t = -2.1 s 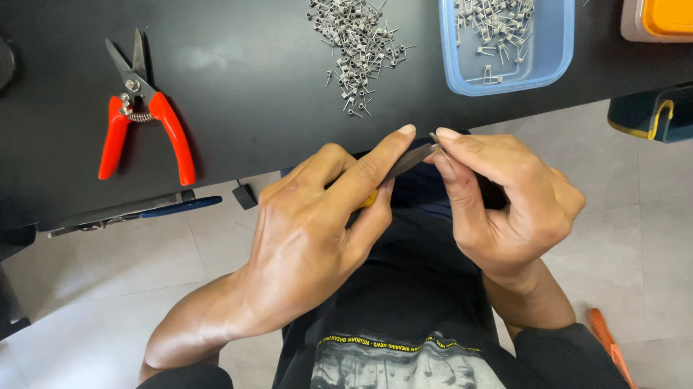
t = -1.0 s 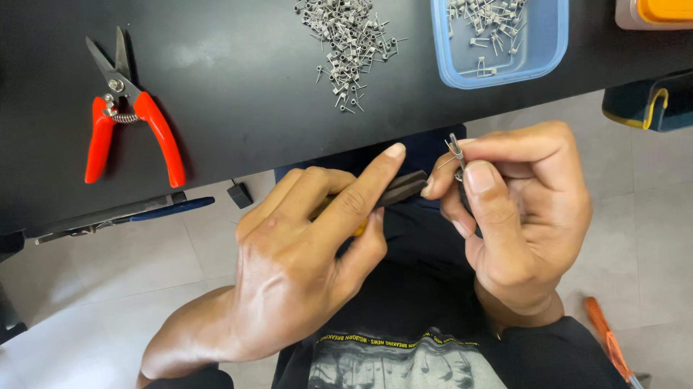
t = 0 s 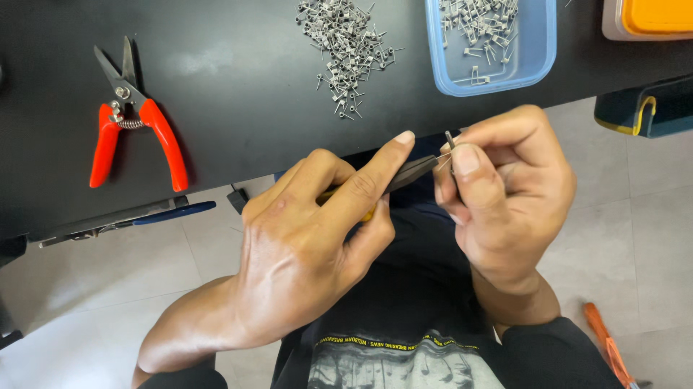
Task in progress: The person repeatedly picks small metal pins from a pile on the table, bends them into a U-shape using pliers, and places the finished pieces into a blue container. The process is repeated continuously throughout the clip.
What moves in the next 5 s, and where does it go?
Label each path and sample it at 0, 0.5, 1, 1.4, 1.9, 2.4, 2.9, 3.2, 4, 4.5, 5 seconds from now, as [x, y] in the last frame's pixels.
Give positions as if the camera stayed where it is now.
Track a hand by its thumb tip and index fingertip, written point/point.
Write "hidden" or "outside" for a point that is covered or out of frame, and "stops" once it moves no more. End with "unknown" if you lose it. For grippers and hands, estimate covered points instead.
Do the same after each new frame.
yellow-handled pliers: [386, 188] [377, 190] [341, 120] [347, 123] [344, 195] [378, 175] [387, 194] [382, 193] [406, 198] [402, 190] [385, 180]
thin metal rod tool with black handle: [456, 173] [461, 157] [435, 124] [414, 142] [437, 209] [464, 168] [454, 175] [460, 190] [465, 191] [468, 179] [480, 145]
small metal spring pin: hidden hidden hidden hidden [399, 177] [429, 141] [447, 157] [450, 167] [459, 170] [462, 160] [474, 146]
left hand: [370, 179]/[402, 142] [365, 182]/[395, 145] [329, 130]/[335, 117] [339, 123]/[345, 118] [386, 175]/[382, 175] [373, 178]/[393, 131] [377, 186]/[403, 152] [380, 185]/[406, 151] [395, 191]/[422, 156] [381, 179]/[415, 145] [372, 175]/[400, 137]
right hand: [465, 145]/[466, 147] [472, 153]/[476, 155] [436, 124]/[429, 90] [413, 138]/[394, 114] [419, 185]/[394, 161] [437, 145]/[447, 136] [459, 160]/[466, 153] [466, 167]/[457, 169] [473, 170]/[469, 171] [476, 149]/[474, 155] [491, 141]/[496, 147]

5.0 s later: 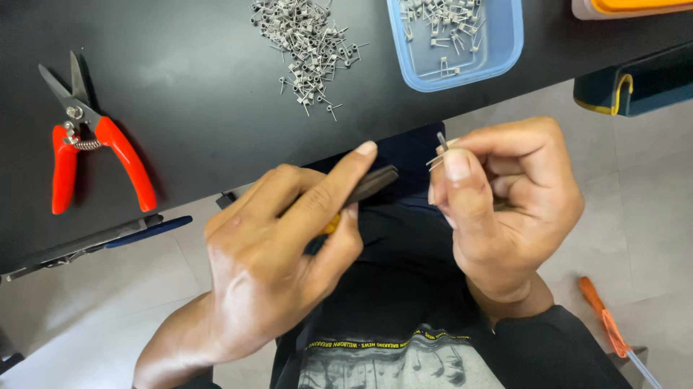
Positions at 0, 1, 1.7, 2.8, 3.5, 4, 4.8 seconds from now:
yellow-handled pliers: [352, 197] [325, 192] [364, 198] [385, 201] [378, 195] [325, 171] [323, 185]
thin metal rod tool with black handle: [446, 155] [422, 208] [459, 180] [439, 192] [445, 157] [474, 123] [393, 184]
small metal spring pin: hidden [387, 177] [422, 150] [434, 168] [439, 157] [467, 125] hidden
left hand: [339, 191]/[361, 153] [367, 180]/[370, 171] [369, 204]/[378, 154] [361, 185]/[394, 154] [357, 184]/[387, 147] [327, 163]/[336, 124] [340, 164]/[337, 149]
right hand: [455, 151]/[463, 154] [408, 178]/[381, 166] [435, 159]/[446, 141] [450, 175]/[453, 168] [449, 154]/[461, 153] [485, 121]/[486, 134] [391, 158]/[356, 137]

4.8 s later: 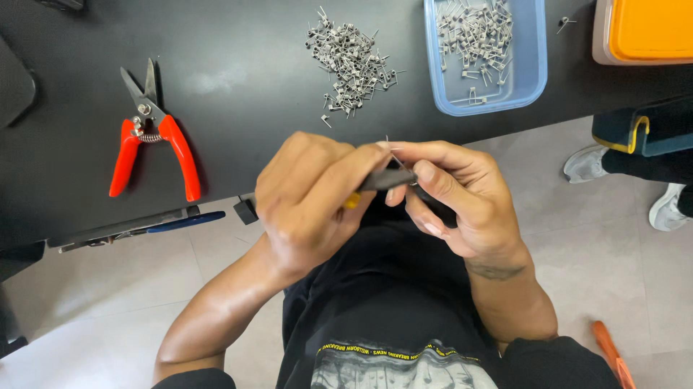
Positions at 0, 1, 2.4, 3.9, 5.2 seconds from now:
yellow-handled pliers: [366, 185] [387, 199] [410, 211] [322, 121] [369, 178]
thin metal rod tool with black handle: [422, 193] [474, 191] [472, 202] [498, 118] [449, 176]
small metal spring pin: [392, 155] [443, 164] [464, 182] hidden hidden
small metal spring pin: [325, 119] [325, 119] [325, 119] hidden [411, 152]
left hand: [384, 167]/[381, 155] [392, 204]/[405, 162] [389, 193]/[423, 173] [322, 124]/[321, 117] [368, 181]/[381, 138]
right hand: [423, 169]/[392, 148] [453, 173]/[466, 161] [477, 175]/[465, 189] [503, 116]/[507, 78] [421, 154]/[431, 144]

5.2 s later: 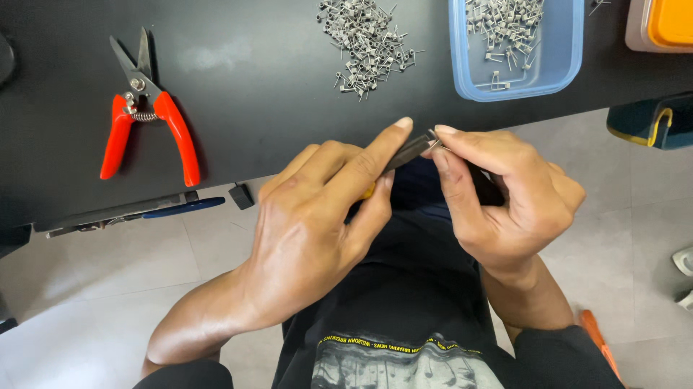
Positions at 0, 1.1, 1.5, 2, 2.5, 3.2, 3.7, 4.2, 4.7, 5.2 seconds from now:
yellow-handled pliers: [384, 170] [397, 201] [417, 197] [404, 211] [418, 196] [351, 102] [310, 136] [293, 163] [323, 174] [360, 173]
thin metal rod tool with black handle: [470, 170] [465, 176] [473, 190] [487, 193] [484, 168] [494, 115] [397, 152] [378, 162] [395, 169] [449, 167]
small metal spring pin: [435, 143] [464, 169] [475, 170] [488, 172] [485, 166] hidden hidden hidden hidden hidden
small metal spring pin: hidden hidden hidden hidden hidden hidden hidden [360, 150] [382, 157] [410, 138]
left hand: [383, 172]/[401, 126] [397, 199]/[415, 158] [400, 184]/[436, 153] [402, 205]/[436, 171] [392, 180]/[434, 150] [339, 120]/[364, 76] [319, 138]/[313, 124] [344, 158]/[345, 157] [373, 168]/[364, 156] [362, 176]/[374, 125]
right hand: [441, 145]/[452, 134] [473, 186]/[471, 168] [493, 180]/[489, 171] [495, 163]/[477, 181] [490, 172]/[490, 166] [503, 116]/[504, 77] [403, 158]/[386, 136] [377, 161]/[379, 153] [394, 158]/[388, 141] [419, 139]/[426, 130]

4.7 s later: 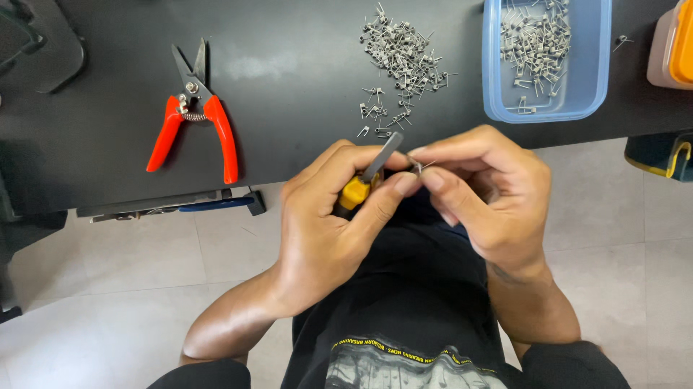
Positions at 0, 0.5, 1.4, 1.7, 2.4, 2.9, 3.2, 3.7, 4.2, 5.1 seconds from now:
yellow-handled pliers: [364, 180] [396, 182] [409, 211] [409, 216] [450, 204] [435, 212] [434, 201] [449, 202] [354, 149] [398, 198]
thin metal rod tool with black handle: [428, 180] [481, 182] [479, 190] [488, 214] [497, 200] [504, 205] [515, 186] [512, 177] [567, 120] [454, 161]
small metal spring pin: [418, 169] [445, 153] [476, 179] [480, 192] [497, 182] [499, 187] [512, 172] [504, 179] [572, 78] hidden
small metal spring pin: [364, 131] [364, 131] [364, 131] [364, 131] [364, 131] [364, 131] [364, 131] [364, 131] [388, 137] [435, 148]
left hand: [411, 178]/[403, 166] [396, 185]/[413, 139] [413, 209]/[436, 173] [414, 213]/[440, 177] [425, 190]/[466, 163] [415, 196]/[455, 173] [403, 185]/[450, 160] [414, 185]/[465, 161] [354, 144]/[369, 125] [395, 176]/[411, 163]
right hand: [427, 170]/[422, 155] [453, 154]/[461, 146] [489, 184]/[492, 178] [496, 192]/[492, 191] [513, 189]/[513, 185] [509, 176]/[493, 192] [531, 162]/[531, 169] [517, 179]/[517, 178] [578, 120]/[590, 82] [454, 153]/[436, 142]

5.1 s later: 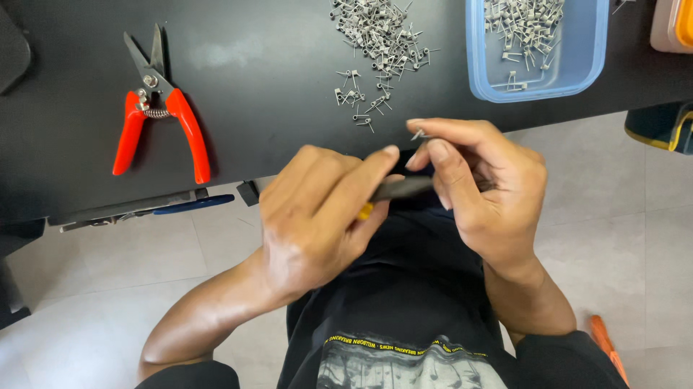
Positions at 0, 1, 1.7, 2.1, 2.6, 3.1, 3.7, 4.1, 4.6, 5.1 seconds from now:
yellow-handled pliers: [377, 194] [395, 205] [423, 203] [420, 214] [412, 199] [315, 122] [302, 130] [341, 161] [384, 185] [393, 206]
thin metal rod tool with black handle: [439, 149] [472, 202] [476, 196] [489, 202] [479, 167] [546, 106] [388, 157] [421, 175] [465, 177] [453, 183]
small metal spring pin: [418, 135] [464, 178] [472, 177] [484, 182] [475, 169] [547, 83] hidden hidden hidden hidden
small metal spring pin: hidden hidden hidden hidden hidden hidden hidden [393, 172] [431, 156] [448, 170]
left hand: [373, 170]/[389, 155] [399, 198]/[421, 164] [398, 187]/[438, 162] [403, 196]/[440, 174] [382, 183]/[425, 154] [322, 118]/[328, 95] [348, 129]/[343, 131] [383, 168]/[382, 172] [379, 185]/[399, 144] [389, 201]/[408, 165]
right hand: [437, 141]/[418, 128] [480, 179]/[472, 177] [492, 185]/[492, 179] [497, 175]/[486, 189] [481, 174]/[495, 166] [554, 107]/[548, 94] [392, 160]/[384, 148] [406, 179]/[407, 159] [438, 160]/[444, 149] [463, 174]/[466, 166]

